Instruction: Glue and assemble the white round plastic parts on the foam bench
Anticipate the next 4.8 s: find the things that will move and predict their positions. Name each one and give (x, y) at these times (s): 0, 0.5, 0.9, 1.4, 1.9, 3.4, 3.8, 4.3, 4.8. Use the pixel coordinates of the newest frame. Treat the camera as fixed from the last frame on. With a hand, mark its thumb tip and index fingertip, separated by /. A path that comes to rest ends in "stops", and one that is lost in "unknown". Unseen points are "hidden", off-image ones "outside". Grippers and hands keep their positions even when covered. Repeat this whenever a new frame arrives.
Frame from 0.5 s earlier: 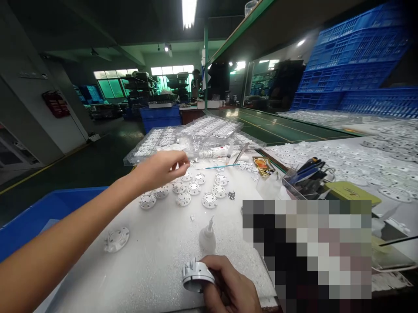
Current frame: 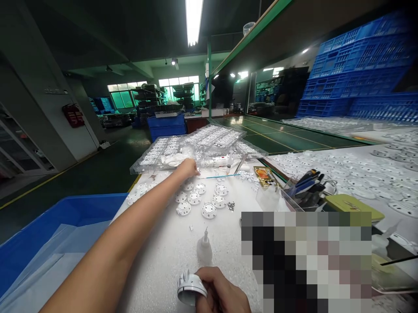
white round plastic housing: hidden (202, 274) (206, 281) (205, 274) (200, 277) (180, 238) stops
translucent glue bottle: (204, 250) (204, 250) (204, 250) (204, 250) (204, 250) (225, 254) (214, 252) (211, 252) (219, 256)
left hand: (201, 172)/(199, 170) (203, 165)/(201, 166) (205, 275)/(209, 269) (205, 265)/(197, 269) (191, 286)/(189, 278) (181, 234)/(175, 229) (183, 234)/(176, 228) stops

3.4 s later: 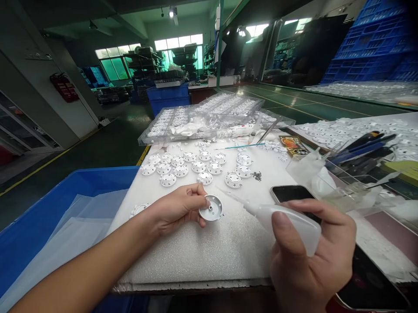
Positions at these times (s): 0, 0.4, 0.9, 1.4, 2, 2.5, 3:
white round plastic housing: (211, 208) (211, 209) (211, 209) (211, 209) (215, 217) (220, 228) (219, 223)
translucent glue bottle: (287, 226) (266, 223) (262, 223) (274, 227) (255, 215) stops
thin metal rod tool: outside outside outside outside outside (391, 237) (297, 240)
left hand: (211, 204)/(205, 199) (216, 204)/(206, 198) (215, 204)/(207, 199) (217, 203)/(206, 199) (223, 208)/(211, 208) (227, 222)/(216, 219) (225, 215)/(215, 212)
right hand: (274, 211)/(293, 203) (256, 212)/(274, 206) (253, 211)/(270, 202) (269, 212)/(281, 209) (323, 216)/(359, 201) (394, 181)/(396, 184) (362, 280)/(339, 271)

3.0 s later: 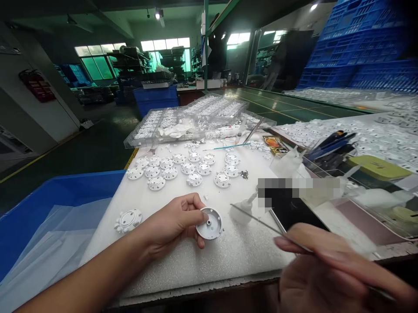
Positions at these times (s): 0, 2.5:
white round plastic housing: (209, 223) (223, 240)
left hand: (215, 215)/(204, 212) (212, 244)/(209, 239)
right hand: (335, 265)/(317, 259) (234, 254)/(232, 233)

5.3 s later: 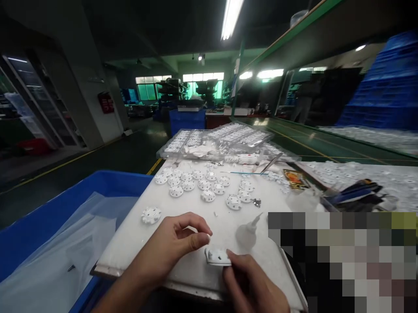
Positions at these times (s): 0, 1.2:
left hand: (214, 234)/(211, 236) (208, 267)/(206, 261)

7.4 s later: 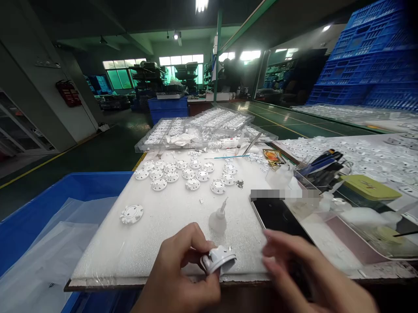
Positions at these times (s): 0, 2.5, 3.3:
white round plastic housing: (219, 260) hidden (208, 243)
left hand: (211, 269)/(200, 260) (212, 233)/(197, 220) (211, 232)/(197, 239)

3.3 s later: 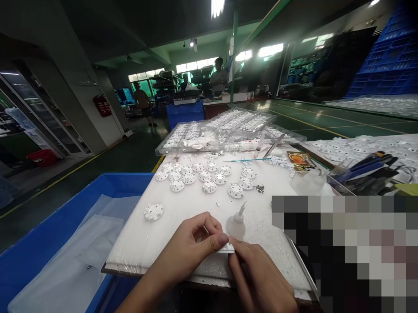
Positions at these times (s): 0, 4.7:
white round plastic housing: (226, 247) (205, 225)
translucent glue bottle: (236, 226) (251, 233)
left hand: (229, 236)/(215, 241) (207, 217)/(199, 219)
right hand: (234, 259)/(227, 240) (242, 216)/(259, 218)

